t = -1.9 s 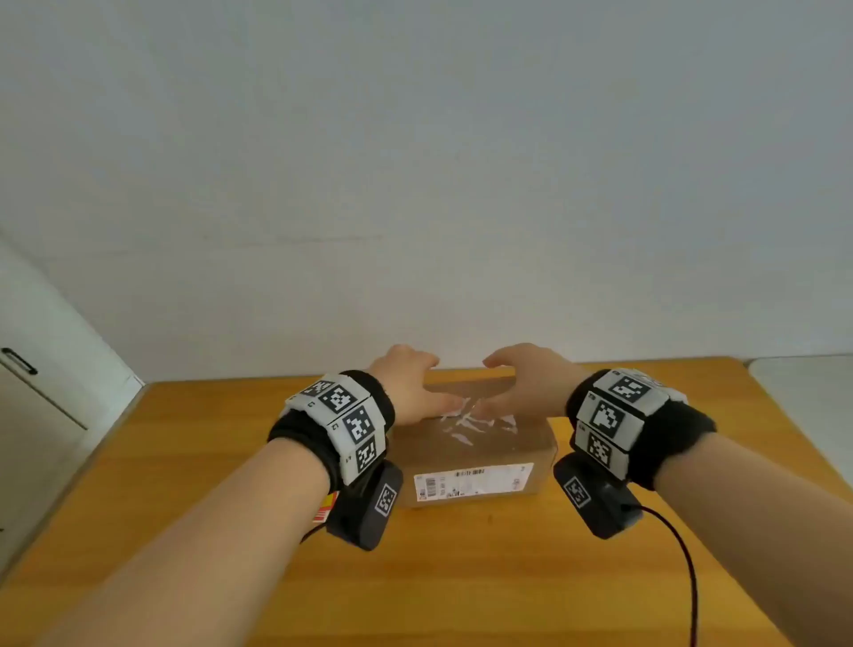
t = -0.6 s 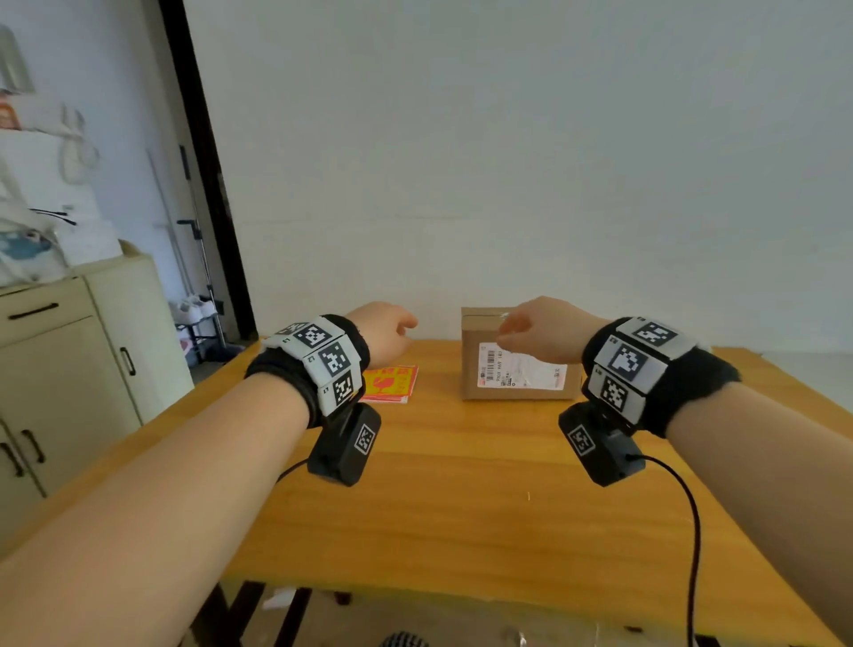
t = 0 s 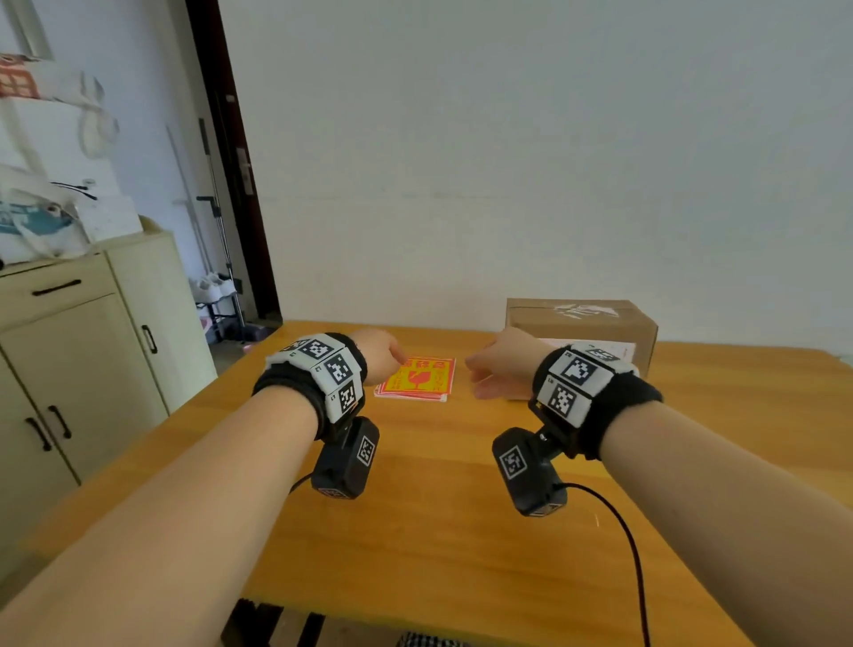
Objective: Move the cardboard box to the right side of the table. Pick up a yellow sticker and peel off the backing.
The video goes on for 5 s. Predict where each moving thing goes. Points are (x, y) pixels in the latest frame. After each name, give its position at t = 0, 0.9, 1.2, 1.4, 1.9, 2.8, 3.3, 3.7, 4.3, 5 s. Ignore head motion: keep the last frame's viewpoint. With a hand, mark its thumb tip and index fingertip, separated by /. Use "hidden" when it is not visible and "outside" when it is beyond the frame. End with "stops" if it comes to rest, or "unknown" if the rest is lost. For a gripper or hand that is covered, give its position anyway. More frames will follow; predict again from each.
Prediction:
yellow and red fragile sticker: (418, 376) (429, 369) (431, 355) (436, 337) (538, 314) (606, 324) (601, 290) (594, 294) (585, 290) (562, 296)
left hand: (397, 359)/(405, 359) (418, 373)/(419, 379) (405, 359)/(410, 364) (409, 344)/(389, 332) (492, 281)/(492, 283) (590, 266)/(594, 270) (596, 277)/(601, 280) (597, 282)/(599, 283) (595, 286)/(598, 286) (454, 314)/(461, 316)
right hand: (471, 356)/(479, 350) (440, 381)/(447, 383) (455, 366)/(459, 354) (461, 357)/(469, 350) (580, 333)/(589, 330) (610, 285)/(601, 291) (616, 277)/(609, 281) (612, 282)/(598, 276) (606, 288)/(596, 286) (608, 297)/(596, 295)

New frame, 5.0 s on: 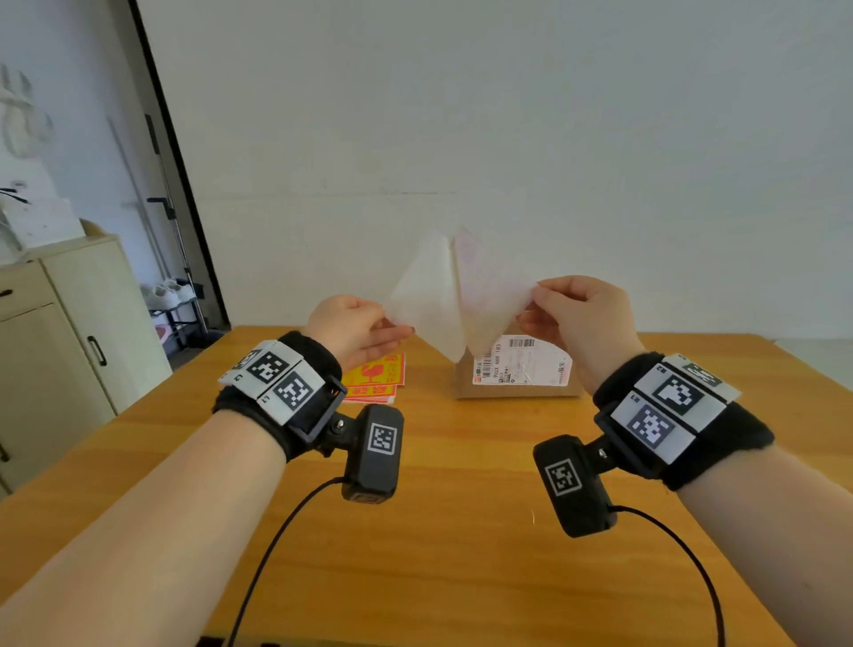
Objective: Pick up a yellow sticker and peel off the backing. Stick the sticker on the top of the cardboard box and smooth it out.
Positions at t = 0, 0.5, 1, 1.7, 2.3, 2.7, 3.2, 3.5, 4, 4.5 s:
brown cardboard box: (517, 358) (517, 358) (517, 358) (517, 358) (517, 358) (524, 343) (506, 348) (499, 369) (531, 392) (537, 395)
yellow and red fragile sticker: (492, 291) (447, 308) (441, 320) (490, 293) (547, 254) (539, 265) (535, 286) (526, 308) (537, 303) (533, 316)
white sticker backing paper: (426, 299) (344, 366) (333, 430) hidden hidden hidden hidden hidden hidden hidden
left hand: (384, 314)/(388, 316) (294, 382)/(310, 394) (312, 390)/(319, 391) (447, 301)/(452, 305) (489, 274)/(458, 244) (507, 323)/(509, 294) (483, 333)/(481, 310) (486, 328)/(462, 334) (489, 323)/(490, 334) (503, 326)/(498, 326)
right hand: (536, 291)/(524, 289) (499, 299)/(489, 297) (472, 309)/(459, 310) (498, 307)/(502, 286) (598, 247)/(590, 252) (568, 265)/(562, 273) (561, 282)/(560, 286) (559, 307)/(550, 311) (568, 318)/(564, 316) (565, 330)/(569, 331)

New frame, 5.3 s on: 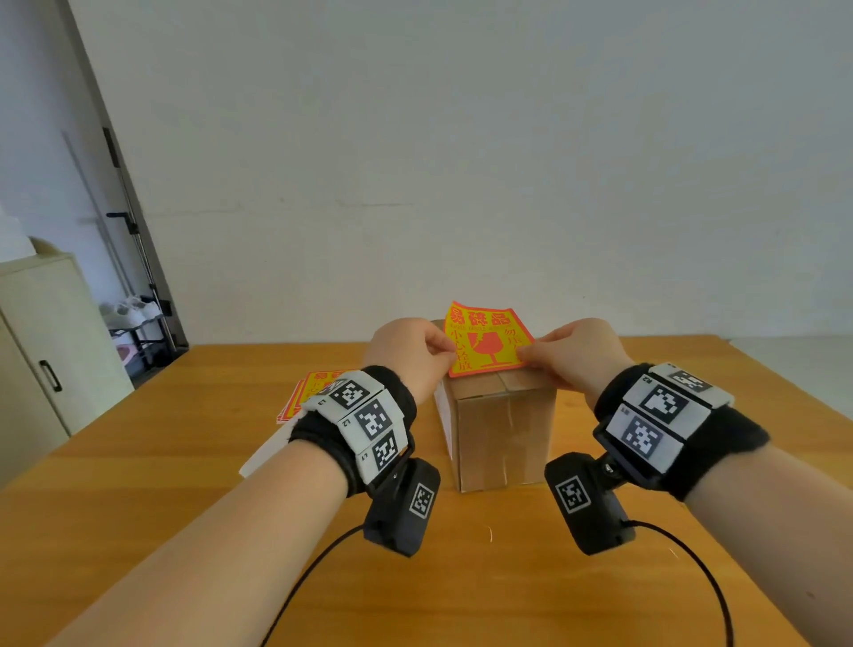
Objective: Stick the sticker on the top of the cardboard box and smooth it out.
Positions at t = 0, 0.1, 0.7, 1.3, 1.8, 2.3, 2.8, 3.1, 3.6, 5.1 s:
yellow and red fragile sticker: (486, 340) (487, 340) (489, 344) (489, 345) (490, 349) (501, 348) (497, 349) (494, 349) (477, 353) (477, 355)
left hand: (455, 348)/(458, 347) (461, 349)/(458, 346) (464, 352)/(459, 344) (462, 358)/(458, 342) (467, 360)/(451, 338) (503, 345)/(507, 324) (488, 355)/(466, 331) (472, 353)/(459, 331) (468, 355)/(456, 332) (465, 353)/(452, 331)
right hand: (516, 344)/(525, 353) (517, 344)/(526, 352) (519, 342)/(529, 348) (516, 347)/(529, 348) (517, 348)/(546, 329) (519, 349)/(544, 328) (519, 350)/(544, 333) (517, 349)/(538, 325) (481, 346)/(473, 331) (484, 352)/(465, 328)

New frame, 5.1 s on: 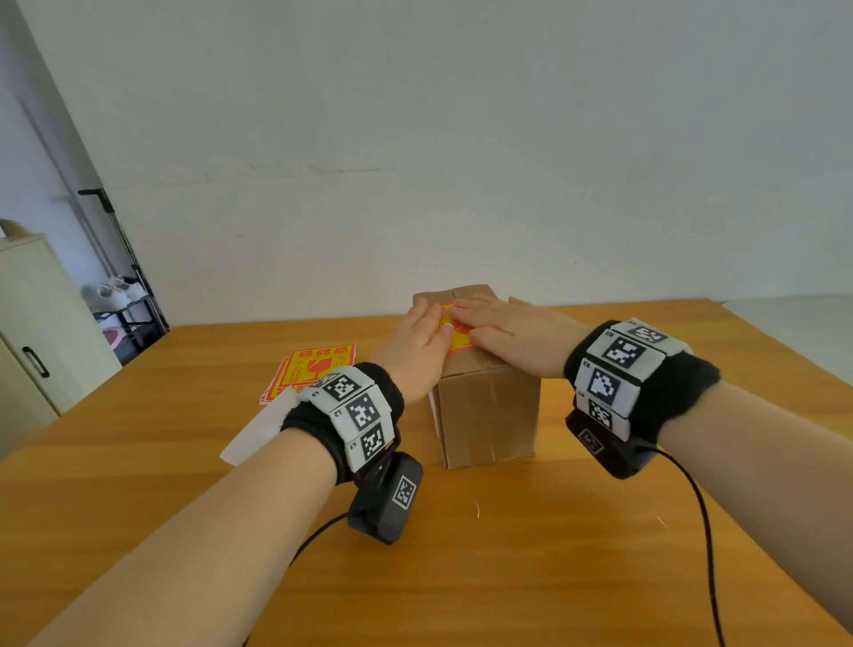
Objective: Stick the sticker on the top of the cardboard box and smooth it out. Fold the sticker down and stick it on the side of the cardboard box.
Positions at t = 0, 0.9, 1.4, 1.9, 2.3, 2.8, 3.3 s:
brown cardboard box: (481, 379) (481, 377) (467, 324) (469, 336) (464, 329) (456, 296) (454, 281)
yellow and red fragile sticker: (461, 327) (470, 324) (475, 321) (494, 354) (491, 344) (485, 307) (479, 291)
left hand: (448, 325)/(435, 303) (439, 322)/(431, 349) (452, 339)/(439, 307) (460, 344)/(415, 282) (472, 323)/(449, 254) (468, 274)/(451, 240) (468, 260)/(449, 229)
right hand: (468, 324)/(448, 299) (506, 314)/(511, 353) (511, 322)/(500, 303) (520, 340)/(518, 322) (505, 319)/(518, 300) (474, 296)/(484, 276) (475, 283)/(473, 270)

